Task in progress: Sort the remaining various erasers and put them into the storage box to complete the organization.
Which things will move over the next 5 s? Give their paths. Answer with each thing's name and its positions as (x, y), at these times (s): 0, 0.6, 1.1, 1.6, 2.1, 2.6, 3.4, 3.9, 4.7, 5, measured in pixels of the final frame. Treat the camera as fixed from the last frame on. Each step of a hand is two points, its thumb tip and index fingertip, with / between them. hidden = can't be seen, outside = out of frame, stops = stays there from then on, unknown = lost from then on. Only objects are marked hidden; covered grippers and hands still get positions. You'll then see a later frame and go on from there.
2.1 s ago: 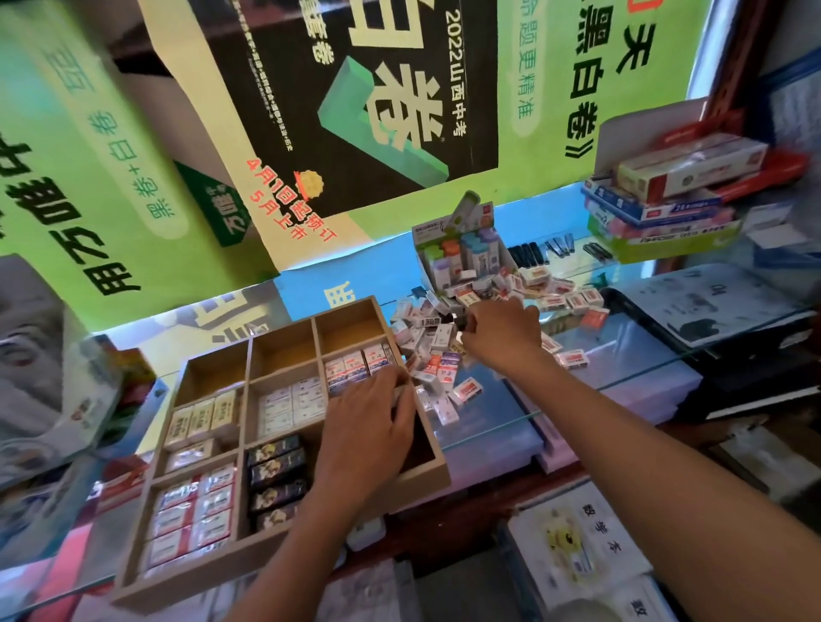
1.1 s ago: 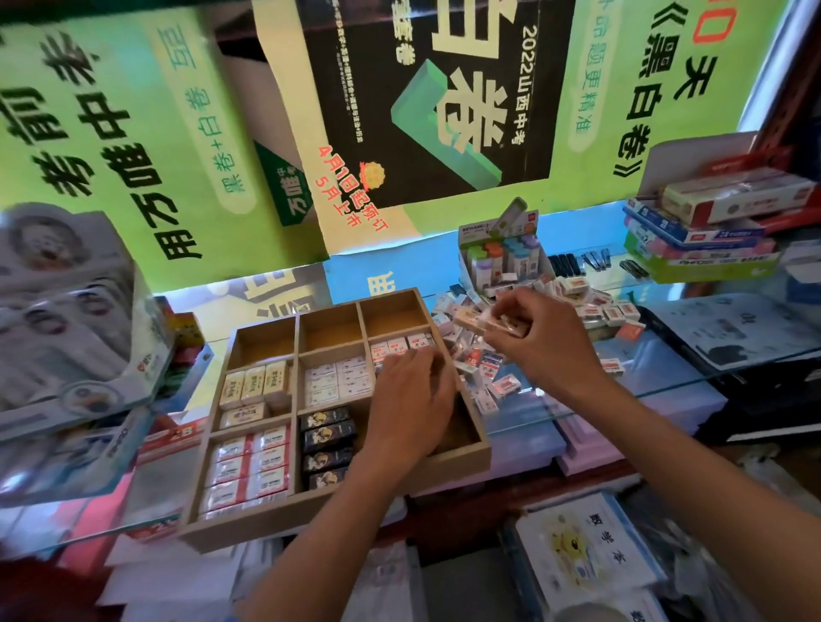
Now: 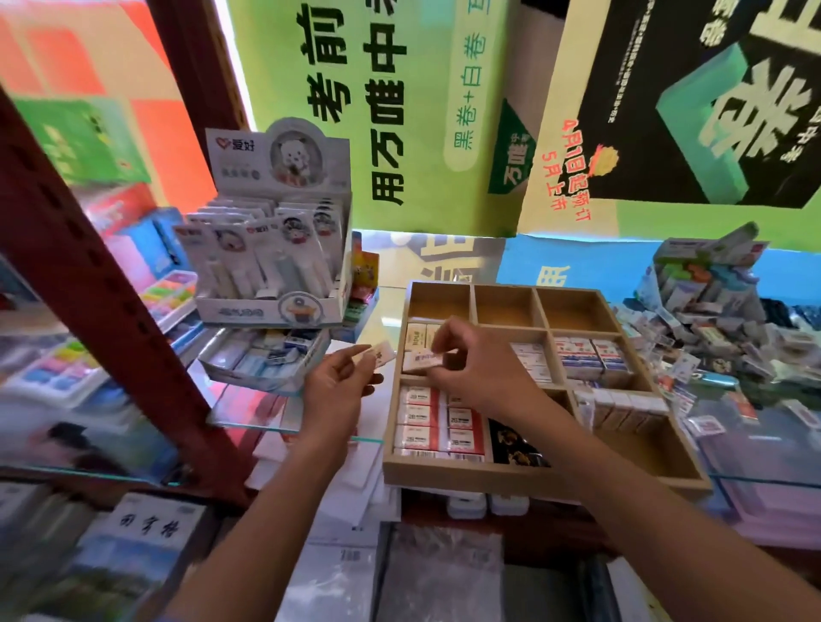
beige eraser: (375, 355) (386, 351) (425, 341) (440, 371) (426, 374) (428, 369) hidden hidden (422, 369) (422, 369)
left hand: (372, 354)/(368, 347) (372, 346)/(367, 351) (415, 339)/(408, 341) (419, 374)/(413, 367) (418, 372)/(408, 365) (417, 379)/(408, 370) (440, 371)/(430, 358) (511, 373)/(478, 333) (680, 412)/(661, 383) (727, 384)/(751, 353)
right hand: (422, 367)/(430, 352) (433, 361)/(418, 355) (447, 333)/(445, 305) (458, 363)/(450, 352) (441, 369)/(430, 363) (457, 366)/(445, 359) (560, 374)/(545, 372) (577, 465)/(579, 452) (789, 462)/(777, 454) (796, 425)/(774, 393)

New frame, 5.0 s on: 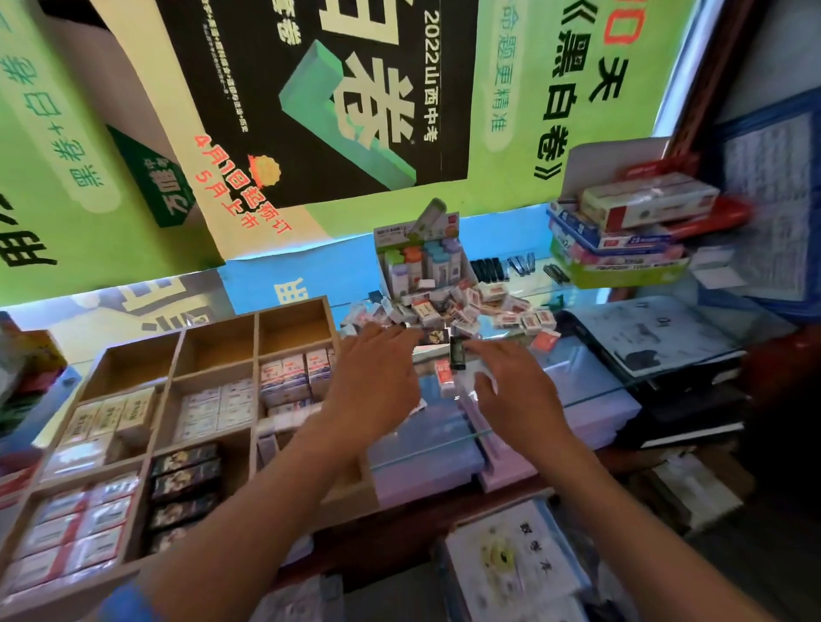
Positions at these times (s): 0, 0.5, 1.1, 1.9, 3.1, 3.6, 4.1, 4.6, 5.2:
black eraser: (458, 353) (458, 358) (446, 350) (185, 502) (93, 505) stops
black eraser: (436, 336) (383, 343) (288, 356) (24, 508) (93, 519) (136, 509) hidden hidden (175, 497)
left hand: (409, 362)/(427, 324) (428, 344)/(433, 327) (311, 361)/(302, 343) (33, 517)/(2, 525) (86, 514)/(76, 486) (143, 512)/(135, 489) (169, 514)/(215, 480) (177, 515)/(236, 507) (101, 492)/(137, 471)
right hand: (478, 377)/(463, 352) (462, 369)/(465, 364) (465, 349)/(458, 340) (227, 448)/(208, 437) (158, 490)/(135, 457) (177, 494)/(170, 488) (227, 501)/(244, 455) (224, 491)/(231, 458) (190, 461)/(187, 447)

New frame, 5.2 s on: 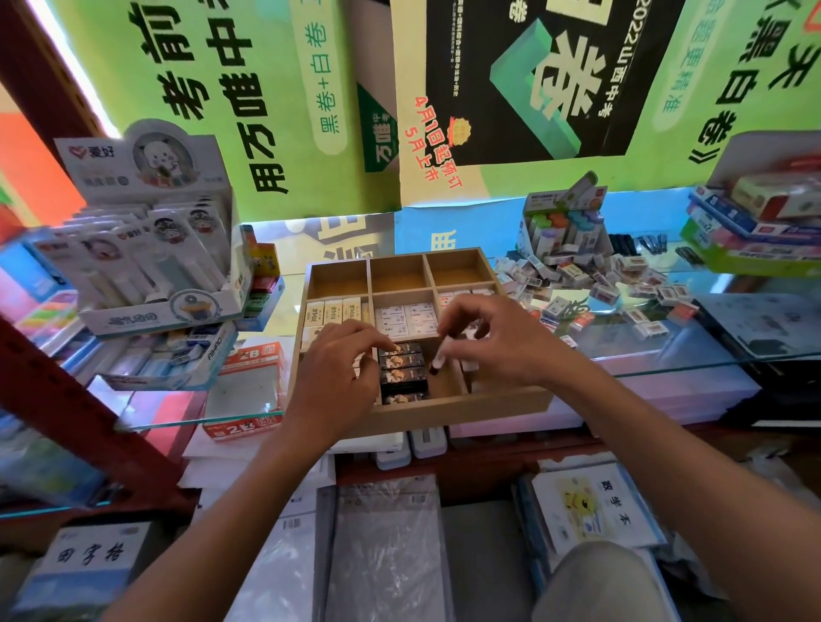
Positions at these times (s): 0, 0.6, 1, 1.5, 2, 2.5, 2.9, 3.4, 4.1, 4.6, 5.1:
black eraser: (437, 362) (421, 337) (417, 338) (395, 375) (399, 377) (411, 375) stops
left hand: (373, 353)/(392, 345) (415, 363)/(413, 334) (421, 354)/(410, 319) (377, 373)/(393, 361) (390, 390)/(400, 380) (413, 390)/(407, 376) (485, 347)/(473, 308) (476, 339)/(471, 317) (482, 353)/(477, 335) (445, 309)/(446, 300) (462, 302)/(474, 315)
right hand: (441, 341)/(442, 330) (436, 332)/(437, 300) (427, 346)/(413, 319) (410, 388)/(408, 380) (409, 384)/(398, 381) (517, 355)/(511, 327) (503, 343)/(496, 326) (498, 335)/(497, 319) (490, 341)/(478, 315) (488, 344)/(481, 332) (473, 296)/(475, 281)

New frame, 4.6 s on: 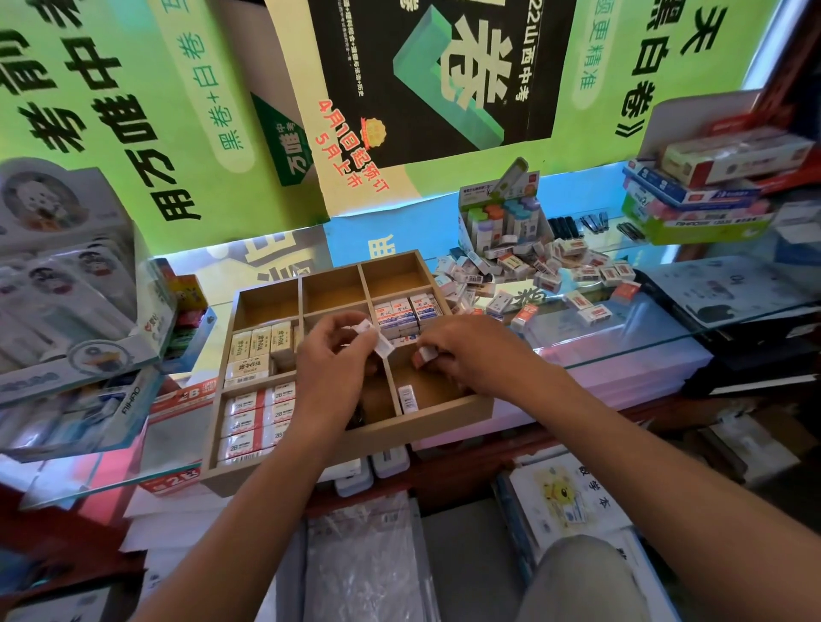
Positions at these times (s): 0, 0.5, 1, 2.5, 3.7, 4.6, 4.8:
red and white eraser: (408, 399) (408, 399) (408, 399) (416, 371) (398, 378) stops
red and white eraser: hidden hidden hidden (324, 349) (324, 347) (370, 319) (374, 313)
left hand: (367, 328)/(367, 317) (380, 319)/(397, 330) (363, 337)/(358, 332) (332, 345)/(322, 339) (331, 341)/(322, 337) (356, 322)/(357, 306) (366, 322)/(360, 308)
right hand: (422, 356)/(416, 344) (388, 311)/(388, 295) (410, 370)/(408, 340) (416, 378)/(400, 364) (408, 373)/(391, 360) (378, 346)/(367, 296) (383, 325)/(361, 304)

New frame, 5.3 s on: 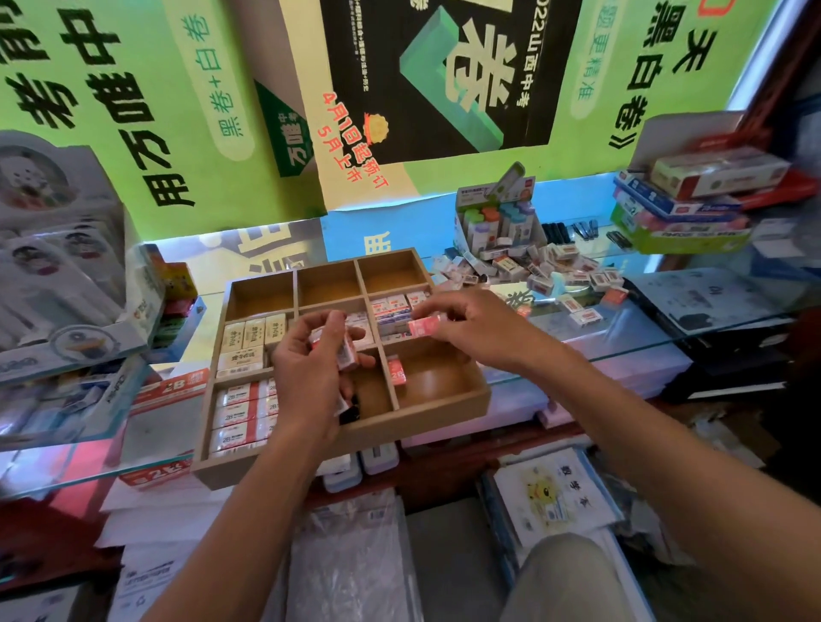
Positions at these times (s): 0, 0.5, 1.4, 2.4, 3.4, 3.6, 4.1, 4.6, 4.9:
red and white eraser: (425, 326) (412, 365) stops
red and white eraser: hidden hidden hidden (430, 341) hidden hidden (423, 364) stops
red and white eraser: hidden hidden hidden hidden (349, 395) (347, 393) (419, 347) (444, 343) (443, 349)
left hand: (338, 314)/(345, 316) (344, 316)/(349, 318) (349, 319)/(352, 319) (350, 316)/(355, 316) (320, 311)/(351, 323) (313, 309)/(348, 328) (330, 313)/(346, 325) stops
right hand: (422, 320)/(412, 318) (412, 351)/(403, 340) (400, 376)/(384, 351) (422, 350)/(415, 316) (356, 388)/(356, 358) (336, 416)/(325, 355) (416, 374)/(416, 326) (440, 369)/(431, 326) (437, 372)/(426, 329)

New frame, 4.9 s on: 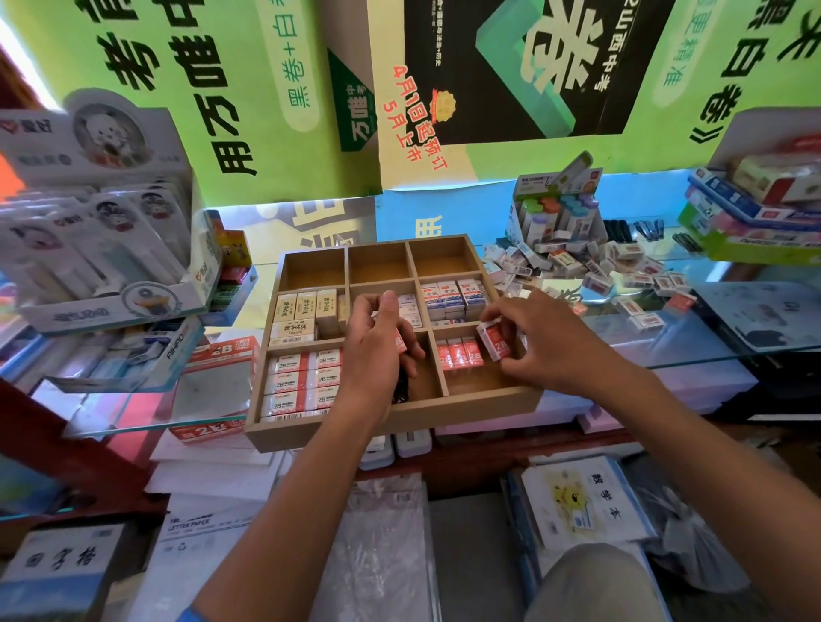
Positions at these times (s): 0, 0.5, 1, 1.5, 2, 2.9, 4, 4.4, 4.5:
red and white eraser: (494, 340) (486, 351) hidden hidden hidden (511, 348) stops
red and white eraser: (399, 342) (400, 343) (411, 334) (499, 348) (491, 353) (495, 349) hidden hidden hidden
red and white eraser: (577, 312) (577, 312) (577, 312) hidden hidden (594, 311) (464, 378) stops
left hand: (389, 291)/(402, 304) (391, 294)/(402, 306) (398, 295)/(419, 281) (488, 350)/(486, 345) (502, 366)/(486, 350) (592, 323)/(576, 301) (458, 372)/(476, 376) (466, 373)/(480, 369) (462, 370)/(483, 364)
right hand: (487, 363)/(479, 318) (481, 366)/(470, 327) (408, 357)/(393, 301) (494, 361)/(498, 340) (489, 348)/(493, 333) (684, 335)/(685, 310) (658, 331)/(659, 318) (610, 314)/(609, 302) (593, 312)/(592, 301)

